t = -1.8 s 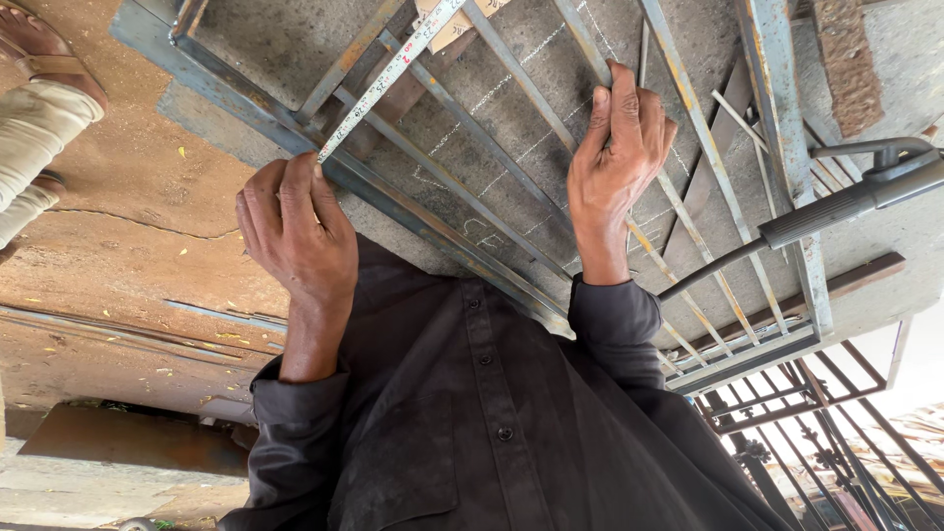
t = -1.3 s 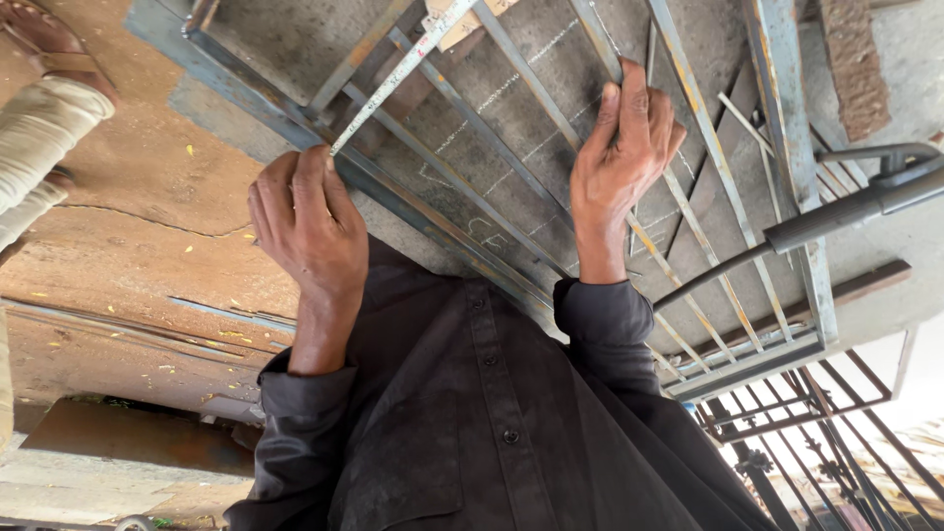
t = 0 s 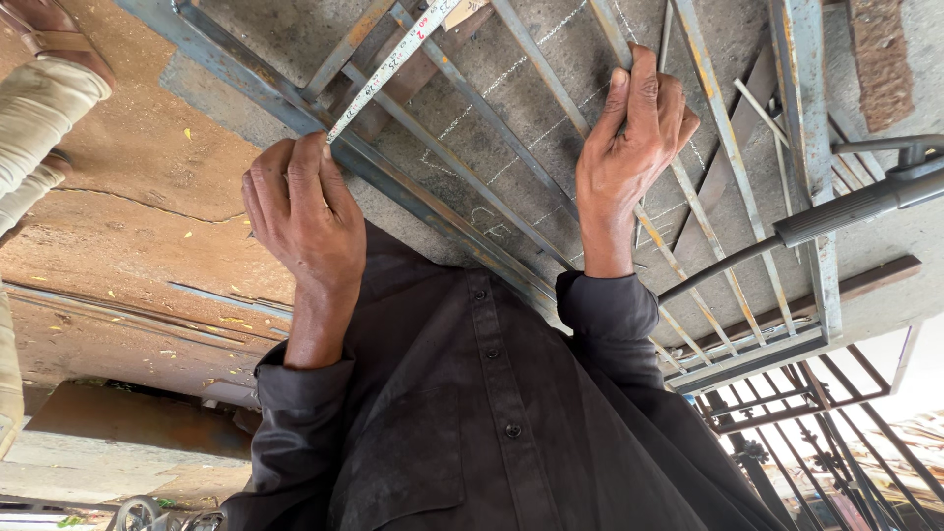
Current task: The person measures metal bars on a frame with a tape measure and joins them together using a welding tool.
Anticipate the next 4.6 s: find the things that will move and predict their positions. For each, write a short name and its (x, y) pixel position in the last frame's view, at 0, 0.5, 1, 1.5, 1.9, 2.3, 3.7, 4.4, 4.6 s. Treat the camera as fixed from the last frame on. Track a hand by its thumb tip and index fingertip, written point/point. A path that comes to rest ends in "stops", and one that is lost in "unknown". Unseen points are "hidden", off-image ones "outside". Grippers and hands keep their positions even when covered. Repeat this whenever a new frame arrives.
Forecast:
white measuring tape strip: (395, 59) (406, 47) (525, 120) (620, 72) (617, 27) (617, 27) hidden hidden hidden
welding electrode holder: (873, 199) (873, 199) (873, 199) (873, 199) (873, 199) outside outside outside outside
left hand: (327, 143)/(315, 130) (325, 144)/(316, 130) (404, 210)/(398, 200) (583, 111)/(609, 57) (578, 74)/(600, 2) (563, 46)/outside (574, 88)/(596, 20) (587, 85)/(608, 21) (581, 85)/(604, 22)
right hand: (617, 77)/(633, 49) (615, 73)/(629, 46) (626, 43)/(644, 13) (632, 42)/outside (632, 35)/outside outside (495, 41)/(574, 17) (510, 31)/(589, 5) (514, 32)/outside

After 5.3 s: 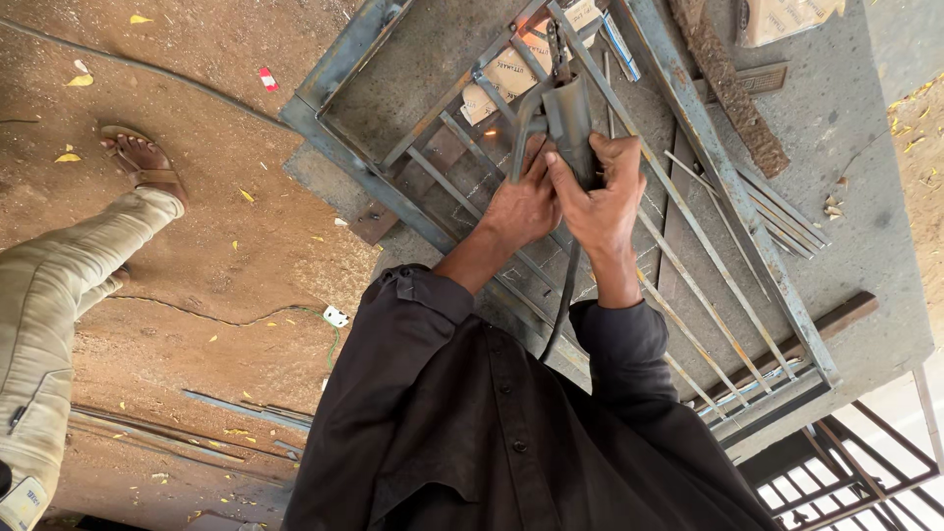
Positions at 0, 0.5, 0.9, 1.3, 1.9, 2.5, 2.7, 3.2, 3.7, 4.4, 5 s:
white measuring tape strip: (567, 171) (567, 171) (567, 171) (567, 171) (567, 171) (567, 171) (567, 171) (567, 171) (567, 171) (567, 171) (552, 201)
welding electrode holder: (569, 118) (573, 118) (572, 122) (567, 115) (564, 111) (556, 109) (554, 106) (546, 108) (644, 127) (864, 137) (804, 150)
left hand: (558, 196)/(560, 165) (563, 191)/(564, 162) (562, 194)/(563, 166) (559, 191)/(563, 163) (553, 192)/(563, 159) (554, 193)/(566, 162) (552, 190)/(565, 160) (543, 188)/(556, 159) (543, 177)/(549, 135) (563, 211)/(551, 179) (510, 251)/(503, 246)
right hand: (553, 156)/(593, 146) (556, 157)/(595, 148) (556, 161)/(594, 150) (552, 154)/(589, 141) (548, 153)/(583, 138) (542, 152)/(580, 132) (539, 148)/(575, 131) (533, 148)/(572, 132) (620, 168)/(660, 167) (831, 144)/(899, 134) (759, 189)/(789, 162)

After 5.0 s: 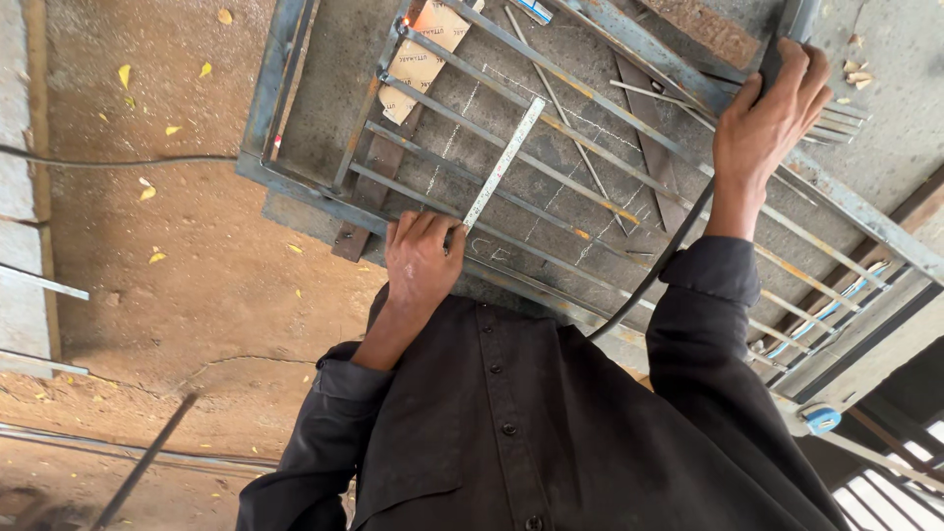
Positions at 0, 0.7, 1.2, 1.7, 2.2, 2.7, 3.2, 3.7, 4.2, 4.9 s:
white measuring tape strip: (501, 167) (506, 119) (496, 112) (511, 119) (508, 116) (514, 115) (517, 114) (517, 114) (516, 111) (521, 97)
welding electrode holder: (794, 30) (793, 148) stops
left hand: (463, 229)/(454, 226) (453, 181)/(448, 174) (454, 178)/(450, 169) (450, 179)/(447, 171) (445, 173)/(443, 168) (449, 174)/(449, 170) (453, 175)/(453, 169) (454, 174)/(453, 168) (452, 171)/(452, 164) (476, 149)/(474, 144)
right hand: (755, 93)/(782, 50) (636, 133)/(645, 120) (629, 148)/(638, 131) (634, 147)/(642, 132) (630, 148)/(637, 133) (633, 145)/(641, 131) (633, 144)/(642, 130) (634, 145)/(642, 131) (632, 144)/(641, 130) (627, 145)/(635, 129)

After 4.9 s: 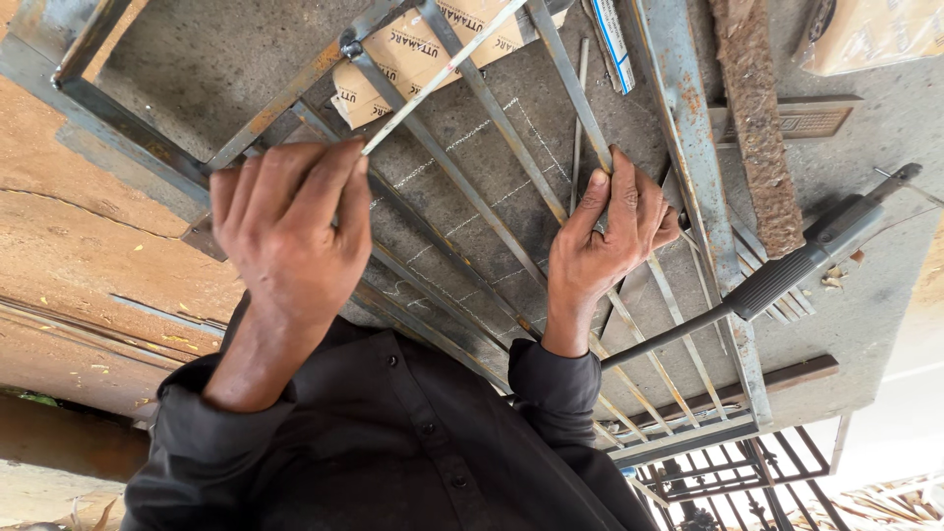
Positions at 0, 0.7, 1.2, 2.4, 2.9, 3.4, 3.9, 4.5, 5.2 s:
white measuring tape strip: (443, 74) (448, 64) (486, 113) (474, 59) (471, 198) (450, 314) (435, 330) stops
welding electrode holder: (814, 251) (814, 251) (814, 251) (814, 251) (814, 251) (814, 251) (814, 251) (814, 251) (900, 248)
left hand: (353, 157)/(349, 149) (360, 151)/(355, 140) (371, 195)/(367, 187) (383, 140)/(380, 133) (354, 222)/(352, 216) (437, 310)/(439, 294) (583, 124)/(606, 85) (575, 121)/(596, 91) (576, 110)/(583, 94)
right hand: (598, 173)/(616, 151) (598, 171)/(616, 150) (597, 162)/(616, 140) (616, 166)/(634, 147) (603, 150)/(623, 127) (603, 148)/(622, 123) (589, 147)/(606, 124) (583, 148)/(604, 123) (801, 236)/(884, 270)

